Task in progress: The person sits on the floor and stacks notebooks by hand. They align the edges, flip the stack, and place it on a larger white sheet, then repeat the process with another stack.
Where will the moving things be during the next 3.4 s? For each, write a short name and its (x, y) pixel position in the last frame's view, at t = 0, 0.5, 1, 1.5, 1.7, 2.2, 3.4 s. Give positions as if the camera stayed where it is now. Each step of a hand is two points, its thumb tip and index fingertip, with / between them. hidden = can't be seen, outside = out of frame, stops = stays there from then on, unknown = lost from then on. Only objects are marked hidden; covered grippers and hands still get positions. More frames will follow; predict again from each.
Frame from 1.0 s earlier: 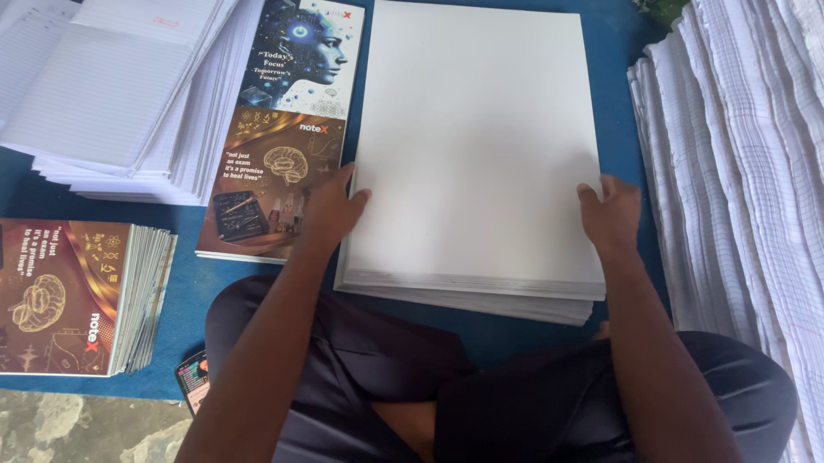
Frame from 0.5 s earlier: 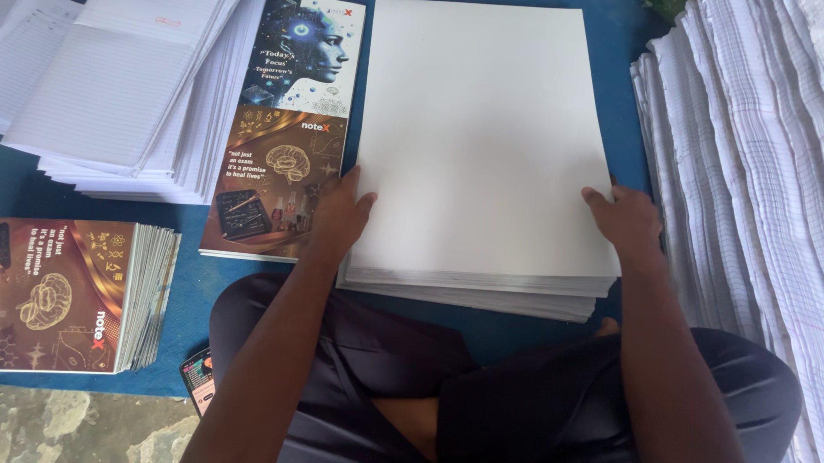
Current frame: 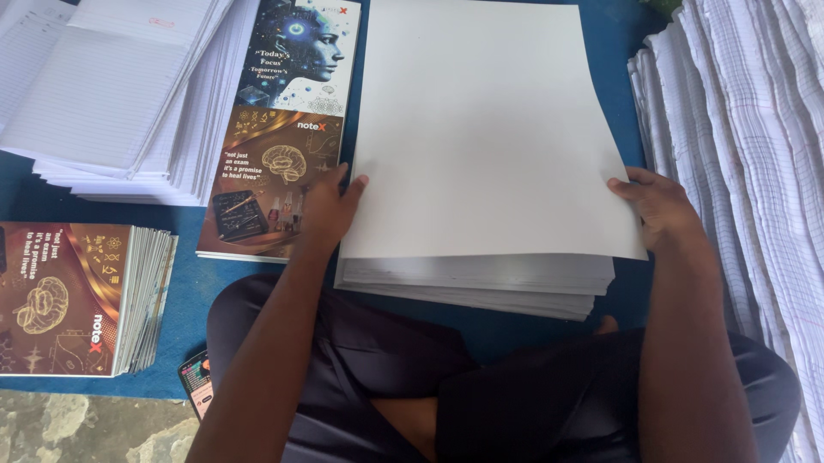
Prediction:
notebook cover sheet, white inside and printed outside: (483, 135) (489, 135) (522, 132) (523, 132) (509, 134) (503, 142) (489, 145)
left hand: (364, 179)/(343, 167) (370, 195)/(359, 167) (400, 199)/(385, 163) (426, 203)/(411, 168) (431, 199)/(413, 161) (432, 210)/(417, 191) (442, 156)/(431, 162)
right hand: (609, 181)/(614, 176) (610, 176)/(617, 168) (653, 156)/(663, 143) (628, 128)/(617, 116) (585, 127)/(583, 112) (494, 166)/(495, 150) (503, 117)/(531, 77)

